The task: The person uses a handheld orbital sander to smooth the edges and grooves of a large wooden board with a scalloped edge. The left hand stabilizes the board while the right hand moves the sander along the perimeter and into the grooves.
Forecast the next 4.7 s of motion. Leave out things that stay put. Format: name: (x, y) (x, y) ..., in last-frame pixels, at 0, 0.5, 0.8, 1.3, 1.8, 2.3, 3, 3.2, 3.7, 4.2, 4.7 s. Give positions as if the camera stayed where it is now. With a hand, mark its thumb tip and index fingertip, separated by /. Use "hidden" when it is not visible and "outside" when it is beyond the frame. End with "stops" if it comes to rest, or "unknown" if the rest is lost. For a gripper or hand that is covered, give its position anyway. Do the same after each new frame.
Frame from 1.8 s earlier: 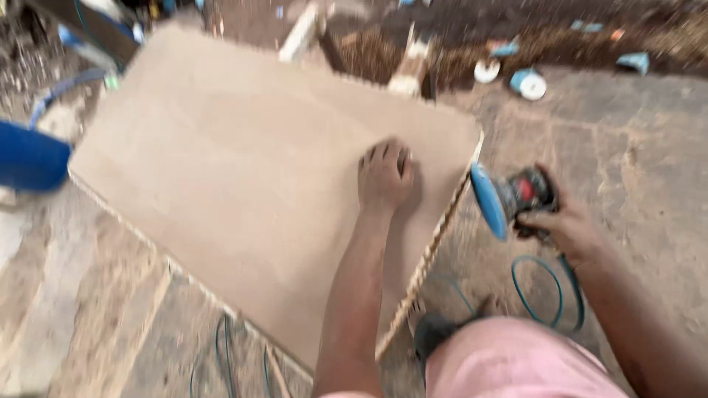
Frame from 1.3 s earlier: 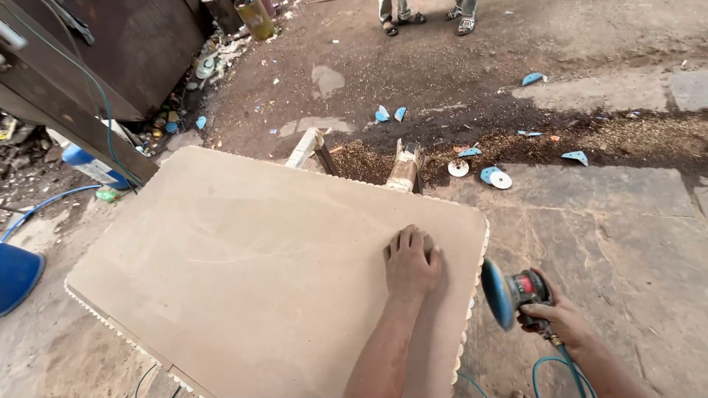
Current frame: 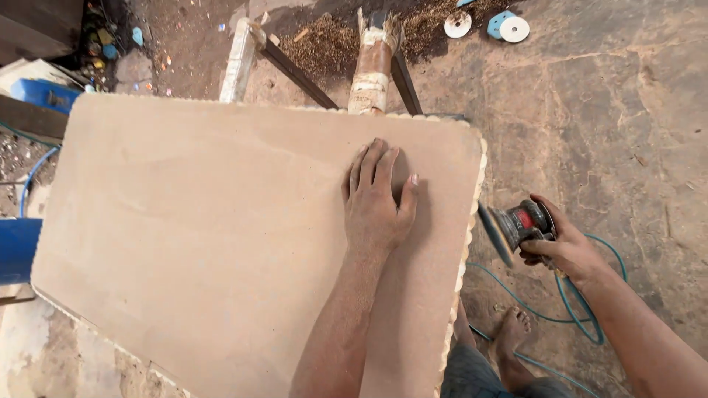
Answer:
black pneumatic orbital sander with blue disc: (518, 226) (531, 236) (534, 237) (543, 217) (551, 187) (563, 183) (555, 189) (563, 181) (566, 178) (535, 190) (545, 186)
left hand: (410, 182)/(392, 149) (397, 179)/(390, 144) (394, 177)/(390, 142) (391, 176)/(386, 141) (392, 178)/(387, 144) (391, 180)/(384, 146) (397, 177)/(389, 145) (397, 176)/(388, 144) (398, 175)/(390, 143) (392, 182)/(384, 150) (397, 184)/(391, 151)
right hand: (526, 248)/(532, 198) (535, 259)/(546, 210) (540, 265)/(552, 212) (534, 245)/(586, 208) (529, 211)/(597, 189) (537, 210)/(621, 188) (532, 211)/(604, 191) (536, 208)/(615, 194) (536, 212)/(614, 196) (522, 213)/(581, 188) (526, 212)/(588, 186)

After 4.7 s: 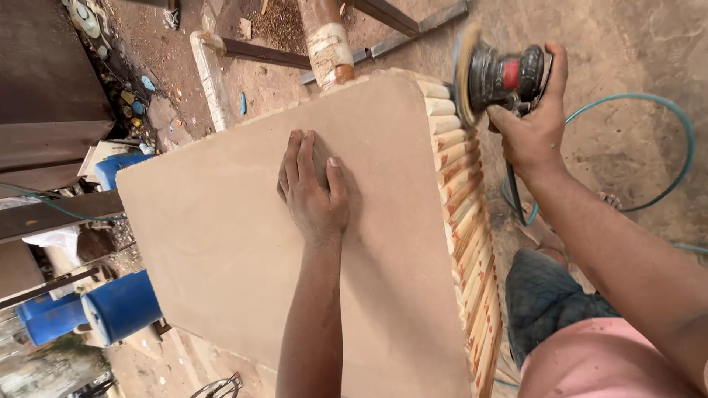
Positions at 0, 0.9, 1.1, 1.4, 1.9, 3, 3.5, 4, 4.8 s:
black pneumatic orbital sander with blue disc: (500, 77) (520, 81) (537, 84) (528, 124) (520, 133) (522, 157) (501, 157) (497, 159) (496, 77)
left hand: (330, 165)/(309, 137) (327, 157)/(306, 128) (325, 158)/(302, 130) (325, 158)/(305, 129) (328, 161)/(306, 133) (320, 166)/(298, 149) (302, 167)/(283, 153) (304, 165)/(287, 152) (313, 162)/(291, 151)
right hand: (493, 114)/(548, 52) (513, 113)/(570, 60) (530, 115)/(579, 56) (538, 147)/(553, 80) (533, 165)/(538, 85) (544, 194)/(533, 99) (528, 193)/(509, 103) (518, 206)/(526, 98) (480, 125)/(582, 43)

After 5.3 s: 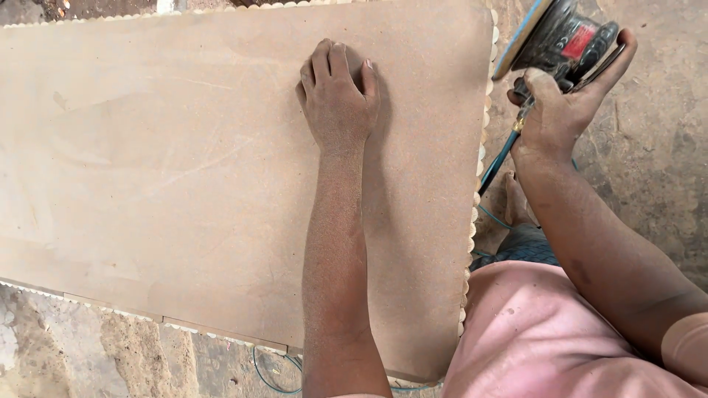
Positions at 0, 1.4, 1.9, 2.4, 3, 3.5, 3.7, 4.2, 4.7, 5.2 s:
black pneumatic orbital sander with blue disc: (559, 44) (533, 97) (531, 144) (543, 132) (533, 124) (531, 130) (519, 135) (539, 94) (559, 70) (533, 88)
left hand: (366, 67)/(341, 49) (351, 75)/(333, 52) (352, 64)/(333, 44) (369, 55)/(355, 35) (367, 53)/(352, 34) (373, 52)/(364, 33) (371, 54)/(362, 35) (373, 55)/(363, 36) stops
right hand: (529, 88)/(623, 44) (537, 128)/(574, 66) (539, 180)/(567, 113) (548, 166)/(572, 96) (548, 165)/(567, 89) (543, 159)/(554, 95) (533, 162)/(537, 105) (525, 125)/(575, 88) (533, 98)/(607, 73) (516, 106)/(572, 89)

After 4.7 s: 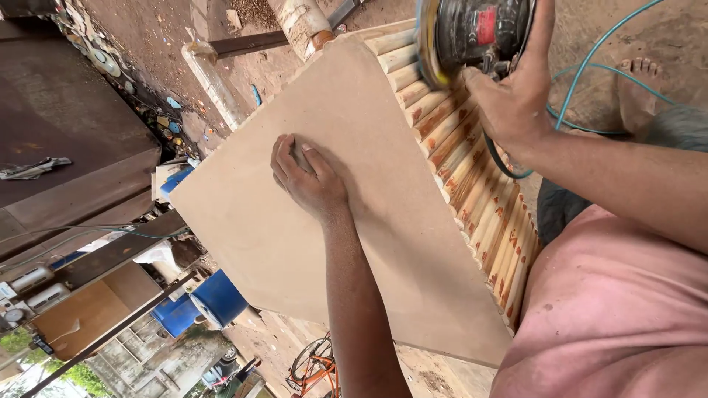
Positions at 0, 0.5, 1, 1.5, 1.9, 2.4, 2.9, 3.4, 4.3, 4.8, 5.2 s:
black pneumatic orbital sander with blue disc: (473, 31) (482, 36) (468, 40) (474, 35) (484, 28) (468, 33) (472, 30) (439, 54) (417, 58) (435, 49) (451, 38)
right hand: (471, 70)/(531, 1) (476, 66)/(533, 2) (468, 78)/(540, 14) (472, 73)/(541, 15) (476, 54)/(532, 2) (466, 49)/(493, 8) (471, 52)/(499, 5) (442, 82)/(463, 28) (438, 74)/(442, 56) (445, 70)/(467, 37) (457, 82)/(513, 18)

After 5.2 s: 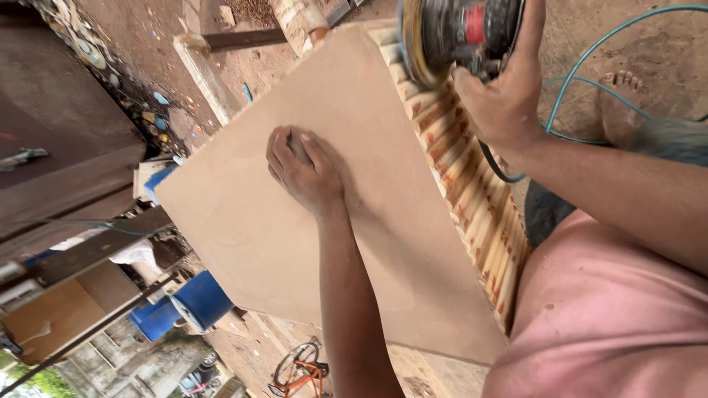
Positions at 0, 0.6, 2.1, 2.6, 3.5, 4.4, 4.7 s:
black pneumatic orbital sander with blue disc: (460, 31) (496, 25) (492, 23) (494, 25) (503, 42) (525, 84) (519, 92)
right hand: (465, 76)/(524, 10) (489, 67)/(557, 1) (485, 58)/outside (483, 58)/(554, 3) (497, 63)/(548, 25) (554, 109)/(560, 90) (547, 109)/(544, 71)

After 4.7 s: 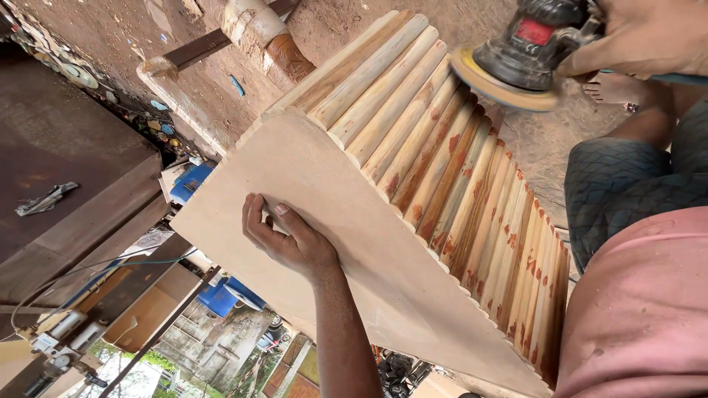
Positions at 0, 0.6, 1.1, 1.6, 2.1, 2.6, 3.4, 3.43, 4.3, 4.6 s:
black pneumatic orbital sander with blue disc: (522, 53) (507, 55) (519, 57) (507, 18) (465, 17) (457, 14) (476, 13) (474, 13) (481, 16) (478, 18)
right hand: (562, 70)/(552, 18) (546, 83)/(541, 26) (551, 78)/(534, 7) (512, 34)/(526, 5) (485, 33)/(488, 6) (480, 20)/(487, 15) (488, 29)/outside (487, 30)/outside (487, 27)/outside (481, 35)/(508, 3)

